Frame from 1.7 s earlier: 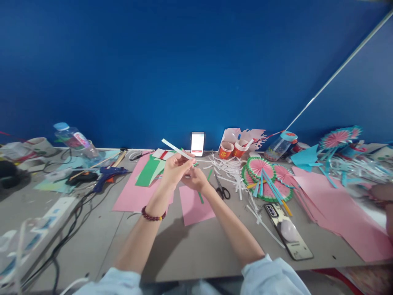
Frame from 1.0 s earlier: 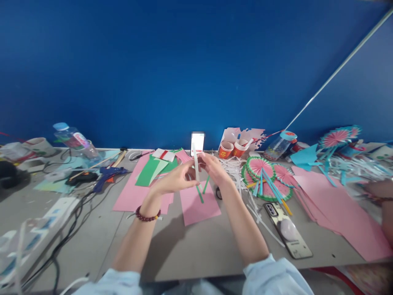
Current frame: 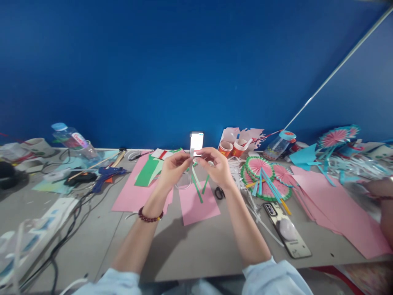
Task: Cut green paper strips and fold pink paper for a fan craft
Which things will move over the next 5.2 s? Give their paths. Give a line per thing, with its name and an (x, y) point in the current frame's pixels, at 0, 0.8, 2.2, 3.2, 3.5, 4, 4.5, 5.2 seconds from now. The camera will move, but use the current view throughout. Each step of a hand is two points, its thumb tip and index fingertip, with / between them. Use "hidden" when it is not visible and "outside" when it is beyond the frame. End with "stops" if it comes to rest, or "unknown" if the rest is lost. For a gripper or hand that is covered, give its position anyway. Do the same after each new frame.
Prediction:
light green paper strip: (192, 156) (194, 160) (193, 160) (191, 159) (190, 158) (190, 159) (188, 158) (181, 152)
white tape backing strip: hidden hidden hidden hidden hidden hidden (200, 154) (218, 159)
left hand: (193, 159)/(193, 159) (193, 163)/(197, 161) (194, 160)/(192, 162) (195, 161)/(195, 161) (194, 159)/(194, 162) (194, 161)/(196, 162) (192, 159)/(194, 160) (178, 153)/(179, 156)
right hand: (199, 159)/(197, 155) (199, 159)/(192, 160) (198, 159)/(196, 158) (203, 158)/(197, 157) (198, 159)/(193, 160) (198, 160)/(192, 161) (207, 154)/(204, 154) (226, 156)/(224, 157)

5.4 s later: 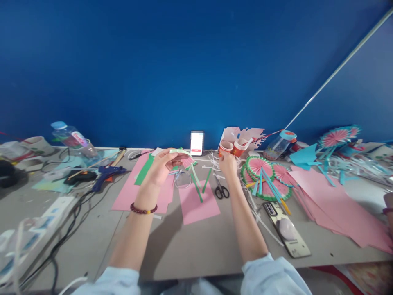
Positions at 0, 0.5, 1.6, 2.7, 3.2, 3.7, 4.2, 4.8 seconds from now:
light green paper strip: (182, 152) (181, 153) (178, 154) (200, 196) (199, 206) (194, 214) (197, 207) (195, 209)
left hand: (178, 154)/(180, 155) (170, 152)/(172, 153) (169, 154)/(171, 156) (194, 198)/(198, 201) (193, 208)/(198, 207) (192, 214)/(193, 209) (186, 206)/(193, 201) (185, 203)/(191, 202)
right hand: (220, 156)/(216, 151) (199, 163)/(193, 157) (209, 163)/(200, 162) (204, 190)/(205, 194) (203, 210)/(199, 198) (201, 215)/(200, 214) (209, 207)/(207, 207) (199, 206)/(196, 207)

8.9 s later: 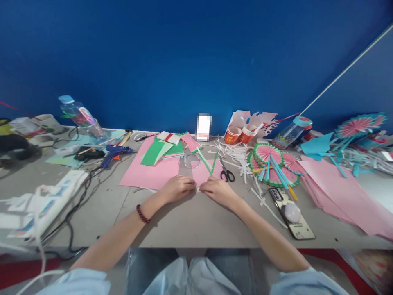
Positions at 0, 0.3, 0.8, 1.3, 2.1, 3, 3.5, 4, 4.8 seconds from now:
left hand: (190, 188)/(197, 189) (190, 188)/(196, 190) (191, 189)/(196, 192) (191, 189)/(196, 192) (190, 189)/(196, 192) (190, 190)/(196, 192) (190, 190)/(195, 192) (194, 194)/(201, 190) (193, 200)/(202, 194)

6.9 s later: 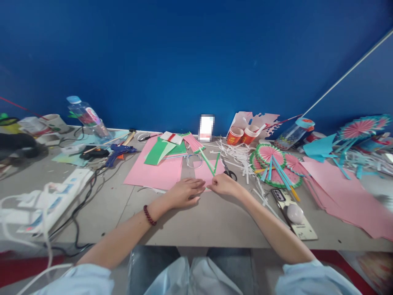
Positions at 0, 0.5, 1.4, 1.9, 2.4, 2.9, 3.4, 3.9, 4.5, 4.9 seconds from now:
left hand: (198, 199)/(207, 191) (197, 197)/(206, 191) (194, 195)/(199, 194) (203, 197)/(207, 191) (201, 197)/(205, 193) (206, 199)/(210, 190) (206, 201)/(209, 191) (205, 201)/(210, 195) (209, 204)/(212, 191) (208, 203)/(211, 191)
right hand: (209, 186)/(215, 191) (213, 186)/(219, 191) (213, 186)/(219, 191) (213, 186)/(218, 190) (213, 186)/(218, 191) (213, 186)/(218, 191) (213, 186)/(218, 190) (213, 186)/(218, 189) (218, 185)/(220, 189) (218, 186)/(221, 187)

